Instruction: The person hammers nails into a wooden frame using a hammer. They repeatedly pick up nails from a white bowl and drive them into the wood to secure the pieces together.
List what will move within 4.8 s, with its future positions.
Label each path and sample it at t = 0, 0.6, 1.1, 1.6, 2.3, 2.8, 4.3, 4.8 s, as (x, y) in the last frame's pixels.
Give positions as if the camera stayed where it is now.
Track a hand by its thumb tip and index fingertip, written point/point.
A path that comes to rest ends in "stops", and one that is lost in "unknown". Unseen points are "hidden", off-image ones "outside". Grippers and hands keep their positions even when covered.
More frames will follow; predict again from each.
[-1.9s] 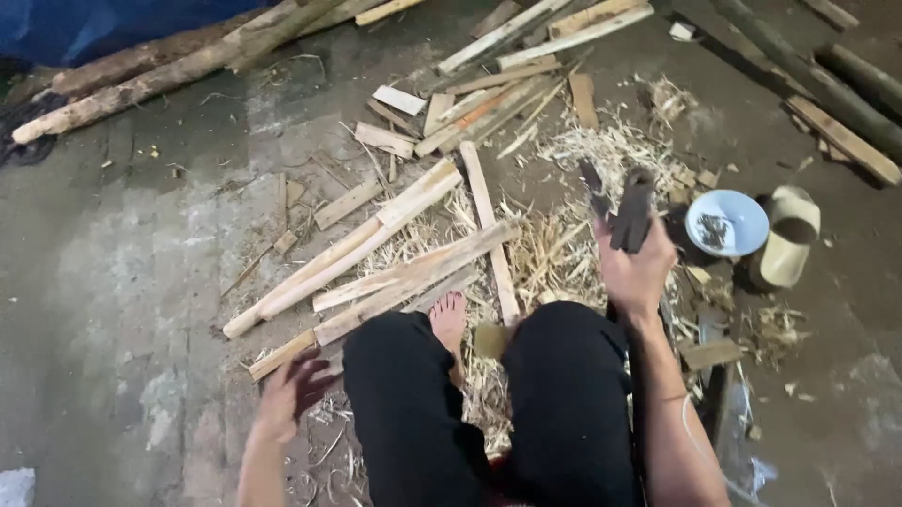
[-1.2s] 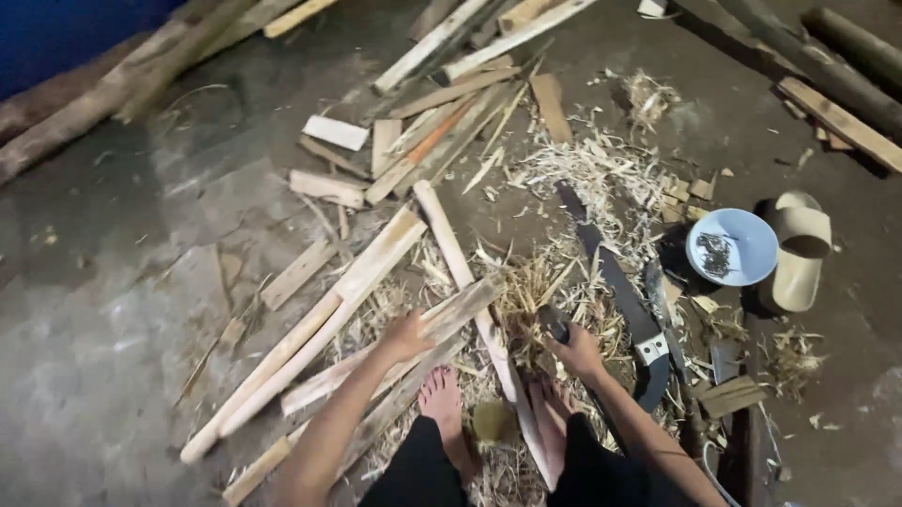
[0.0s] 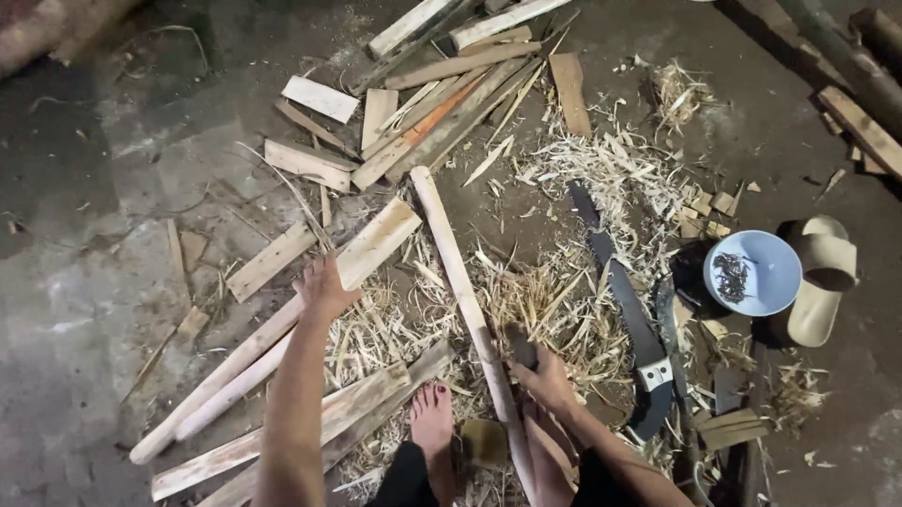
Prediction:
black-handled claw hammer: (528, 359) (536, 379) (537, 382) (545, 384) (548, 379) (546, 376) (521, 390) (464, 375)
wooden frame of two poles joined by a board: (293, 324) (284, 336) (298, 351) (305, 375) (362, 361) (356, 354) (350, 370) (339, 367)
left hand: (359, 296)/(332, 253) (351, 305)/(334, 272) (370, 335)/(352, 296) (385, 364)/(368, 305) (425, 371)/(389, 317) (436, 407)/(421, 389) (416, 379)/(386, 331) (413, 363)/(396, 339)
right hand: (511, 369)/(517, 360) (526, 387)/(539, 380) (532, 392)/(541, 385) (531, 392)/(539, 380) (533, 391)/(549, 379) (529, 387)/(544, 393) (500, 396)/(506, 399) (442, 386)/(456, 388)

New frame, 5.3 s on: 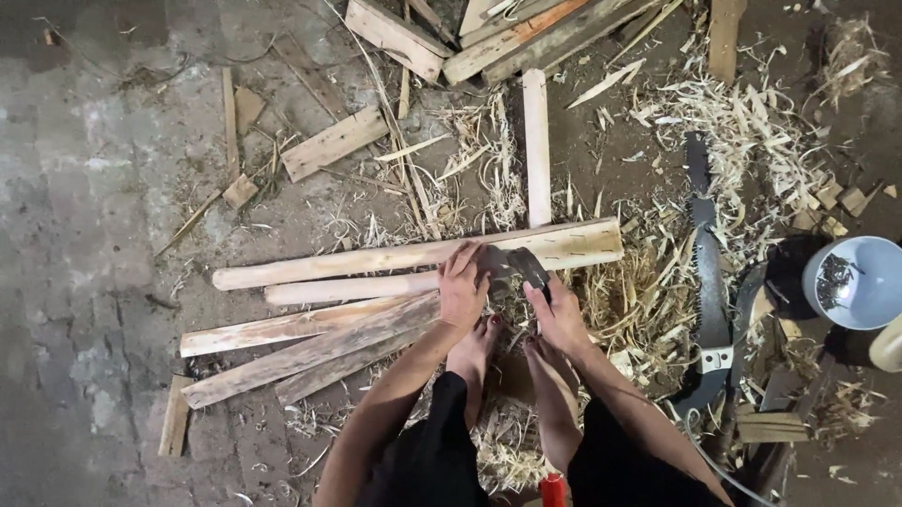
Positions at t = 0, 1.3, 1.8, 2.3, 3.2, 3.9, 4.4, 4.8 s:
black-handled claw hammer: (536, 277) (504, 240) (496, 241) (534, 260) (502, 247) (537, 265) (503, 246) (503, 254)
right hand: (522, 286)/(530, 291) (493, 252)/(498, 240) (481, 247)/(484, 239) (491, 252)/(495, 252) (482, 252)/(485, 237) (493, 253)/(494, 244) (487, 255)/(491, 235) (493, 265)/(494, 245)

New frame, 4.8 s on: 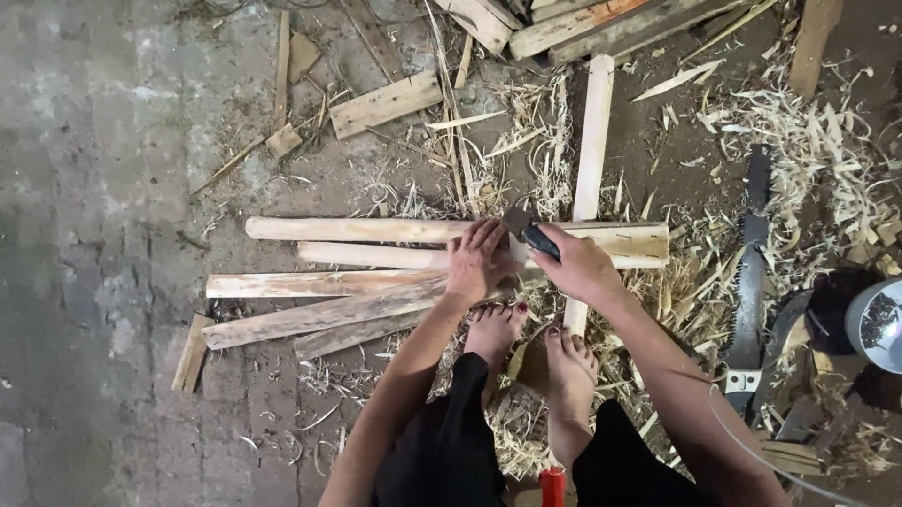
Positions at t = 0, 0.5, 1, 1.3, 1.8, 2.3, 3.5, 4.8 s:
black-handled claw hammer: (544, 242) (552, 241) (556, 280) (559, 281) (675, 316) (671, 339) (765, 317) (674, 200)
left hand: (518, 268)/(508, 224) (520, 268)/(509, 221) (520, 272)/(509, 223) (515, 268)/(505, 225) (521, 273)/(506, 227) (542, 281)/(544, 230) (531, 292)/(539, 237) (516, 292)/(520, 240)
right hand: (532, 253)/(534, 231) (535, 252)/(540, 229) (535, 289)/(544, 272) (540, 288)/(550, 277) (677, 302)/(686, 292) (667, 317)/(676, 310) (722, 277)/(717, 290) (653, 214)/(658, 245)

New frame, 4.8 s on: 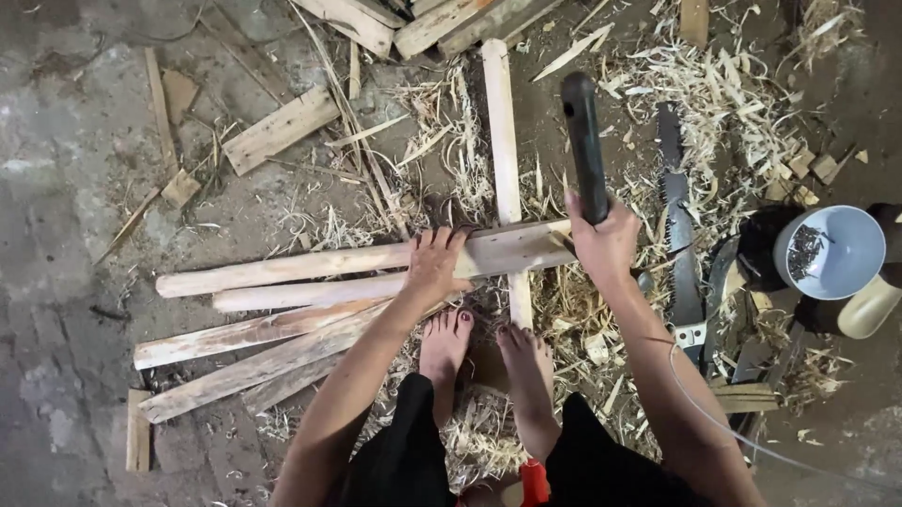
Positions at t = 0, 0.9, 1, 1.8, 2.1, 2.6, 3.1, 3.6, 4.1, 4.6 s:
black-handled claw hammer: (589, 176) (624, 186) (629, 187) (653, 218) (658, 226) (666, 234) (663, 219) (663, 226) (646, 230) (644, 266)
wooden frame of two poles joined by a board: (378, 270) (378, 270) (378, 270) (378, 270) (378, 270) (378, 270) (378, 270) (378, 270) (425, 284) (415, 269)
left hand: (469, 288)/(462, 236) (472, 290)/(459, 223) (474, 290)/(455, 224) (466, 288)/(450, 241) (464, 288)/(450, 240) (461, 289)/(447, 241) (462, 286)/(449, 239) (493, 285)/(475, 224) (539, 290)/(509, 240) (538, 284)/(514, 229)
right hand: (573, 194)/(583, 224) (584, 195)/(588, 223) (587, 198)/(593, 223) (606, 218)/(612, 232) (608, 227)/(617, 233) (619, 231)/(619, 241) (610, 226)/(613, 232) (605, 243)/(610, 248) (601, 237)/(617, 248) (593, 259)/(605, 274)

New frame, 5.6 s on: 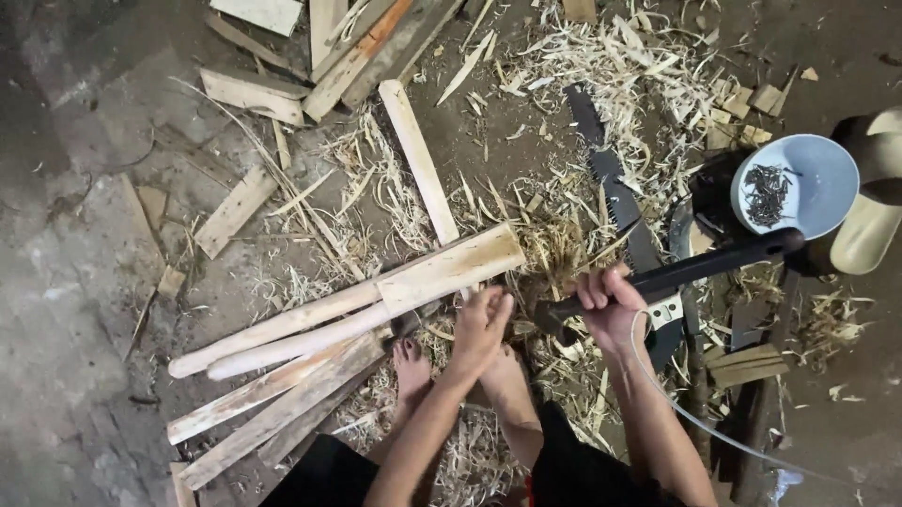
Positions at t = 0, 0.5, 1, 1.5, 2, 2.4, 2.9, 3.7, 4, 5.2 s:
black-handled claw hammer: (660, 279) (635, 287) (631, 282) (625, 263) (602, 223) (589, 238) stops
white bowl of nails: (795, 187) (795, 187) (795, 187) (795, 187) (795, 187) (795, 187) (800, 185) (764, 277) (757, 299) (757, 299)
left hand: (508, 297)/(504, 295) (512, 320)/(515, 318) (516, 320)/(515, 311) (516, 299)/(514, 299) (556, 300)/(554, 301) (604, 303)/(604, 273) (570, 363)/(577, 348) (568, 375)/(574, 364) (554, 376)/(561, 368) (552, 361)/(545, 351)
right hand: (617, 269)/(617, 295) (569, 298)/(579, 310) (566, 289)/(576, 306) (569, 269)/(576, 273) (576, 247)/(586, 240) (600, 265)/(588, 267) (774, 234)/(786, 238) (780, 327)/(802, 329) (733, 289)/(748, 291) (609, 332)/(609, 332)

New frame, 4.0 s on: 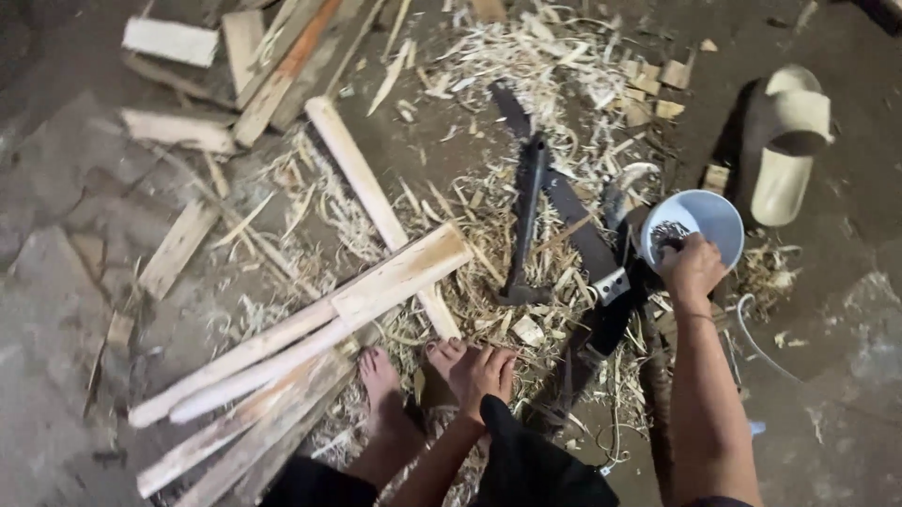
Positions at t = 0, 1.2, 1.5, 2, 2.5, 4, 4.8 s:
black-handled claw hammer: (526, 223) (526, 223) (526, 223) (526, 223) (526, 226) (401, 305) (385, 326)
wooden frame of two poles joined by a board: (310, 327) (310, 327) (310, 327) (310, 327) (310, 327) (288, 355) (286, 359)
left hand: (510, 365)/(515, 356) (501, 353)/(495, 343) (484, 343)/(477, 332) (425, 350)/(424, 348) (343, 339)/(345, 329) (363, 311)/(360, 302) (368, 312)/(360, 302)
right hand: (671, 249)/(685, 248) (549, 315)/(549, 316) (474, 327)/(473, 333) (482, 318)/(476, 309) (519, 271)/(502, 265) (380, 310)/(388, 308) (356, 321)/(368, 335)

